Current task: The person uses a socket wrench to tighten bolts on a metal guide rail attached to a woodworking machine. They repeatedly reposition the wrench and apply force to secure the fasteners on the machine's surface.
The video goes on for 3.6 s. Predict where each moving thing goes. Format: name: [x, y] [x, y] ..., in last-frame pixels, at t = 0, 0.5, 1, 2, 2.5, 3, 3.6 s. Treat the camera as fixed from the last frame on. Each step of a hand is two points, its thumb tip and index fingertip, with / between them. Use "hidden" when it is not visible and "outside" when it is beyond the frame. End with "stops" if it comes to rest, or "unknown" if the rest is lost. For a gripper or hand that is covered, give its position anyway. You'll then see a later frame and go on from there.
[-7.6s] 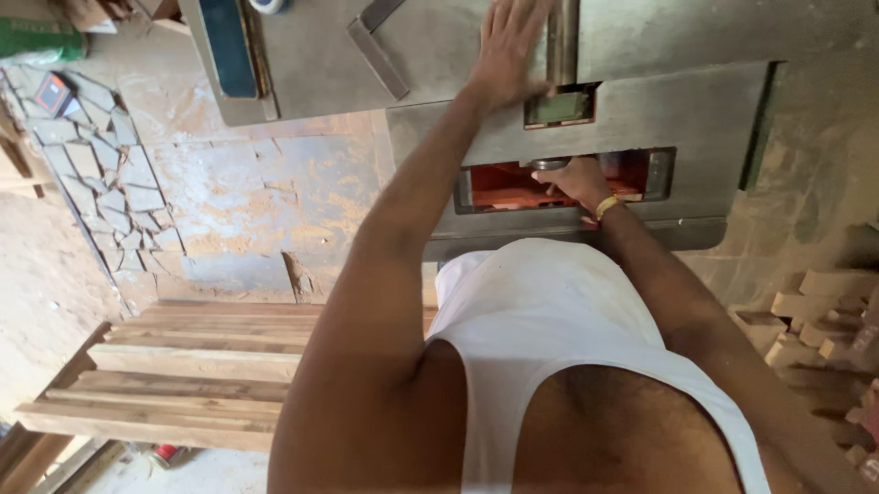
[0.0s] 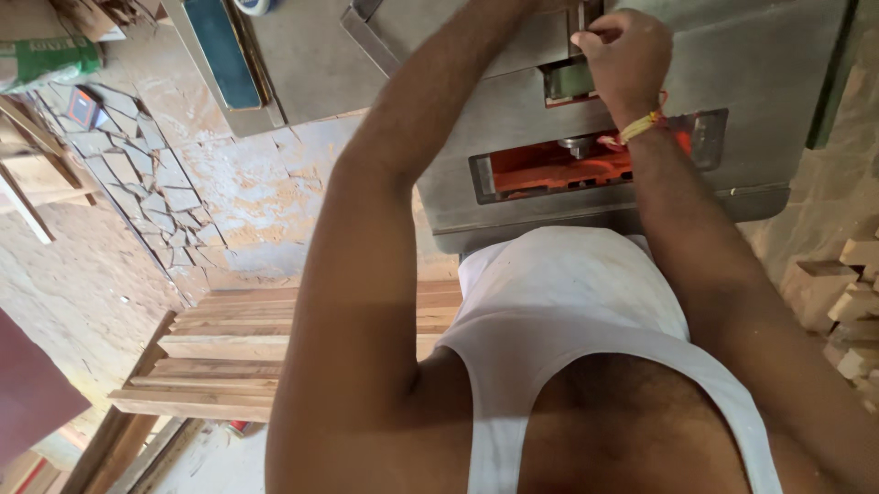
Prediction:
tarnished planer blade: hidden [569, 5] [585, 38] [621, 111] [668, 50] [660, 20] outside
right hand: [582, 38]/[593, 31] [575, 26]/[584, 23] [586, 1]/[585, 4] [669, 172]/[673, 160] [710, 94]/[700, 48] [697, 77]/[697, 53] outside

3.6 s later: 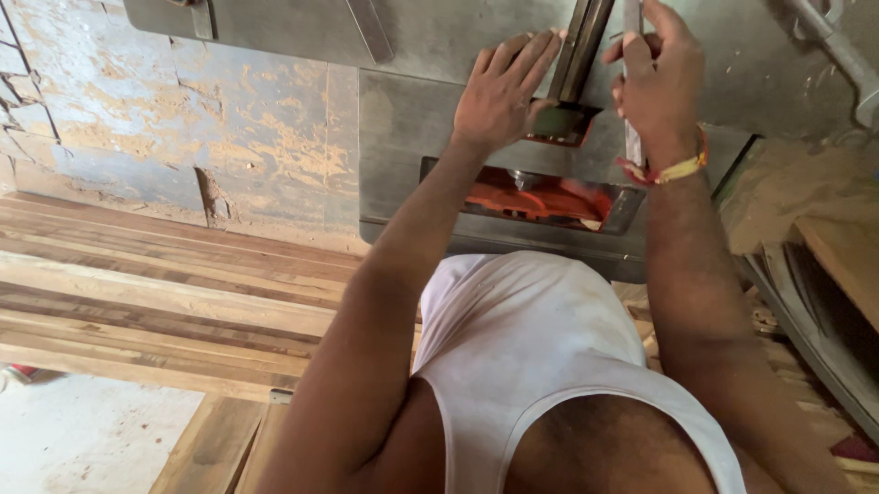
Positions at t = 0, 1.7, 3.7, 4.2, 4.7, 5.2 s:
tarnished planer blade: [633, 55] [657, 152] [692, 118] [720, 101] stops
cylindrical steel cutter head: [582, 48] [582, 48] outside outside outside outside
left hand: [551, 105]/[556, 35] [552, 104]/[544, 35] [537, 219]/[501, 168] [568, 212]/[548, 204] [577, 203]/[556, 194] [561, 200]/[556, 198]
right hand: [631, 39]/outside [659, 151]/[651, 124] [720, 188]/[744, 172] unknown

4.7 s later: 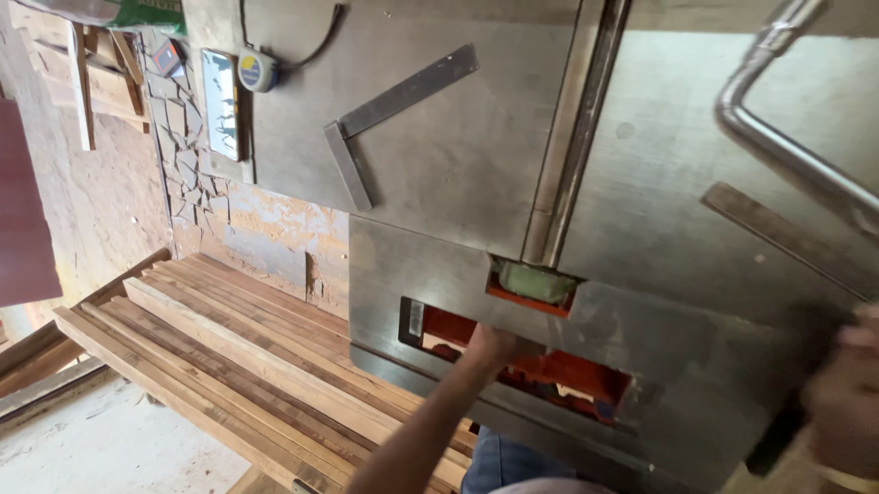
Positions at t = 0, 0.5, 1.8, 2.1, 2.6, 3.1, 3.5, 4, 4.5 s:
cylindrical steel cutter head: [581, 123] [576, 132] [564, 210] [559, 210] [556, 224] [555, 229] [543, 228] stops
left hand: [550, 348]/[541, 331] [537, 339]/[541, 335] [541, 326]/[528, 315] [526, 342]/[528, 340] [541, 358]/[541, 330] [537, 356]/[537, 333] [499, 301]/[477, 230] [510, 266]/[500, 216] [500, 263]/[487, 218]
right hand: [830, 352]/[836, 342] [673, 337]/[673, 329] [668, 326]/[661, 324] [670, 326]/[661, 324] [674, 331]/[668, 330] [669, 328]/[666, 329] [576, 304]/[625, 271] unknown

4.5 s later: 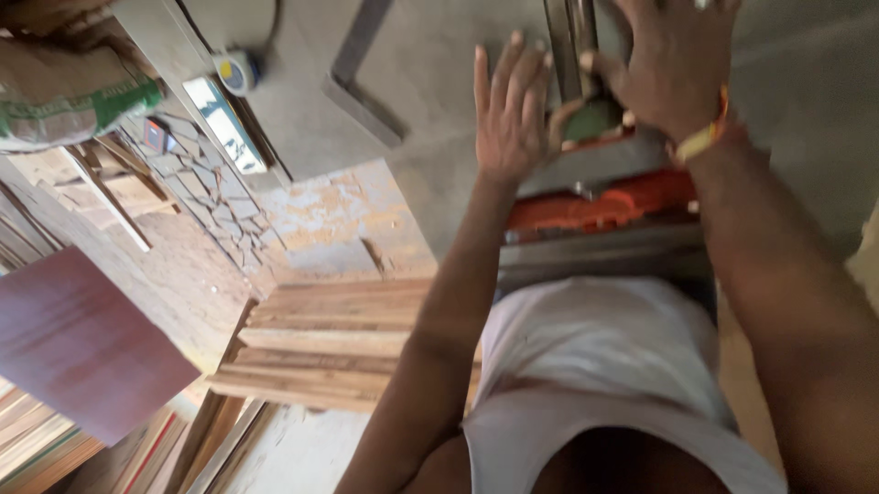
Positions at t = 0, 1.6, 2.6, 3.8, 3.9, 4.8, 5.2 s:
left hand: [579, 99]/[546, 56] [622, 48]/[569, 29] [626, 75]/[616, 39] [613, 58]/[590, 38] [622, 70]/[602, 45] [620, 114]/[592, 63] [608, 101]/[572, 58]

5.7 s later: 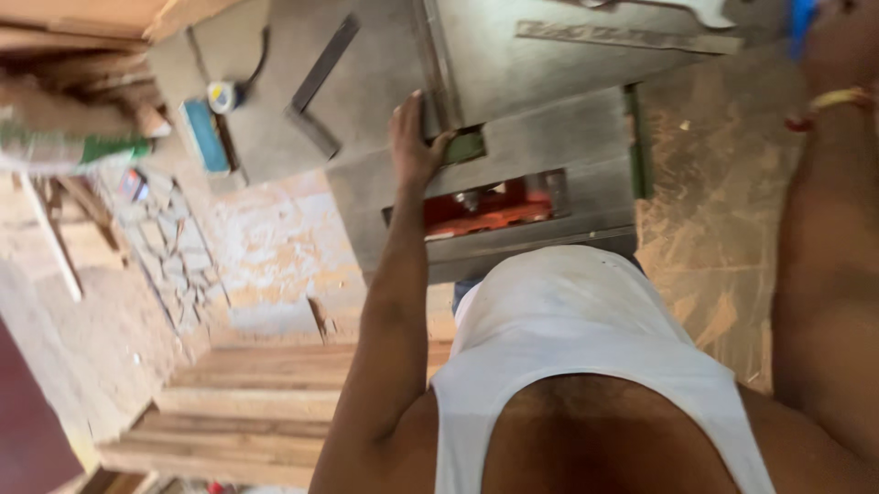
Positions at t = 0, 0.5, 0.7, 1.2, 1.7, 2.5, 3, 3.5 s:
shiny planer blade: [715, 34] [647, 79] [529, 122] [466, 119] [464, 133] [447, 100] [444, 89] [460, 107]
left hand: [451, 137]/[414, 94] [451, 138]/[414, 99] [449, 139]/[414, 99] [450, 132]/[412, 95] [447, 127]/[413, 91] [426, 120]/[415, 83] [435, 89]/[429, 70] [447, 89]/[442, 80]
right hand: [761, 27]/[767, 18] [660, 130]/[664, 136] [564, 176]/[568, 182] [497, 180]/[506, 186] [477, 179]/[488, 184] [454, 119]/[463, 126] [444, 108]/[454, 114] [473, 149]/[476, 144]

